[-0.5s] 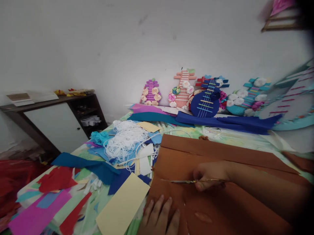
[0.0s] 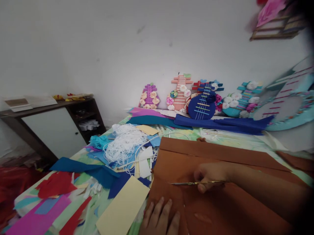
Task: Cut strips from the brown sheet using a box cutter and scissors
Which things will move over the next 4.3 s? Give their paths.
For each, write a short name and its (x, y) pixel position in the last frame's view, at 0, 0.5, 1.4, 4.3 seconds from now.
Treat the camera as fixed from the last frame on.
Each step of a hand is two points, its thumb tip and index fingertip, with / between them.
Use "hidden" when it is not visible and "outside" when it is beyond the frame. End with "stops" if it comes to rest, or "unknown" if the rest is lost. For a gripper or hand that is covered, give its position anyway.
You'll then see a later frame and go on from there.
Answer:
gold-handled scissors: (197, 183) (199, 183) (187, 184) outside
right hand: (197, 194)/(204, 192) (198, 191)/(206, 193) (186, 195)/(194, 192) outside

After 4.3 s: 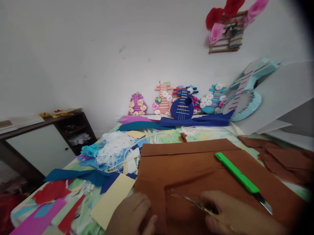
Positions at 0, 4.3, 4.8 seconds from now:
pale yellow rectangular card: (113, 200) (113, 200) (149, 195)

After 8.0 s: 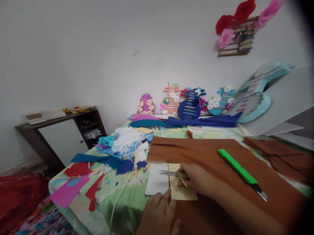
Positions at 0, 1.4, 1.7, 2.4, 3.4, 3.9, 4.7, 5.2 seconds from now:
gold-handled scissors: (178, 175) (223, 168) stops
green box cutter: (240, 170) (237, 162) (221, 158) (187, 149) (188, 155) (188, 153) (187, 152) (186, 149)
left hand: (179, 220)/(175, 200) (182, 186)/(185, 184) (184, 188)/(184, 185) (186, 190)/(184, 184) (186, 190)/(185, 183) (186, 190)/(184, 181) (185, 187)/(187, 180) (186, 183)/(188, 183)
right hand: (180, 184)/(182, 177) (246, 170)/(251, 174) unknown

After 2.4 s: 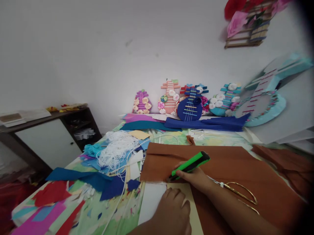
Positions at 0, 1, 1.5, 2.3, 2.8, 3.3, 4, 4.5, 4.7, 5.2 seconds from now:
green box cutter: (189, 165) (193, 173) (193, 171) (194, 171) (195, 170) (196, 173) (197, 172) (197, 172) (199, 169) (201, 168)
left hand: (189, 221)/(185, 210) (189, 221)/(187, 209) (188, 220)/(186, 206) (187, 219)/(190, 207) (190, 218)/(192, 216) (193, 222)/(192, 222) (193, 223)/(190, 217) (193, 225)/(188, 212) (192, 223)/(188, 212) (191, 222)/(190, 215)
right hand: (176, 172)/(175, 169) (175, 182)/(171, 172) (176, 182)/(173, 176) (177, 182)/(174, 177) (178, 181)/(176, 175) (177, 184)/(177, 178) (177, 184)/(177, 179) (179, 183)/(177, 179) (180, 182)/(180, 178) (182, 184)/(182, 180)

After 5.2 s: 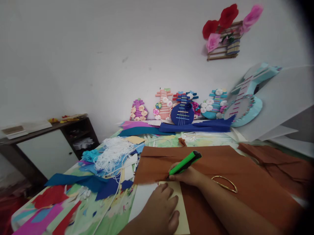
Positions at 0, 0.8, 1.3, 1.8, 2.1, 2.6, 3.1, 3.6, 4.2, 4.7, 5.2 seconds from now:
green box cutter: (184, 163) (187, 162) (188, 161) (187, 164) (187, 163) (188, 162) (190, 161) (189, 161) (190, 162) (192, 160) (189, 157)
left hand: (178, 214)/(177, 208) (178, 216)/(177, 200) (178, 216)/(178, 199) (180, 218)/(178, 195) (180, 221)/(178, 195) (179, 220)/(178, 195) (179, 220)/(178, 196) (180, 221)/(178, 196) (180, 220)/(179, 198) (180, 219)/(179, 197) (180, 217)/(182, 192)
right hand: (170, 180)/(171, 177) (172, 180)/(174, 177) (173, 179)/(175, 175) (174, 180)/(176, 176) (174, 180)/(176, 176) (175, 179)/(178, 175) (177, 179)/(180, 175) (176, 178)/(177, 174) (177, 180)/(181, 175) (180, 177)/(183, 175) (180, 174)/(179, 169)

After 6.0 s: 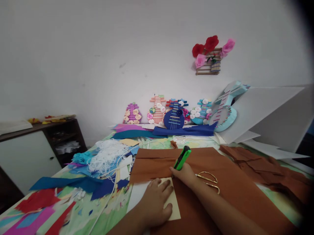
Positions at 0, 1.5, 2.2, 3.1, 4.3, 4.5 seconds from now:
green box cutter: (182, 159) (185, 170) (184, 169) (185, 167) (186, 165) (188, 165)
right hand: (170, 168)/(177, 171) (171, 173)/(177, 174) (172, 174)/(178, 174) (172, 174)/(180, 175) (173, 173)/(180, 177) (173, 172)/(180, 174)

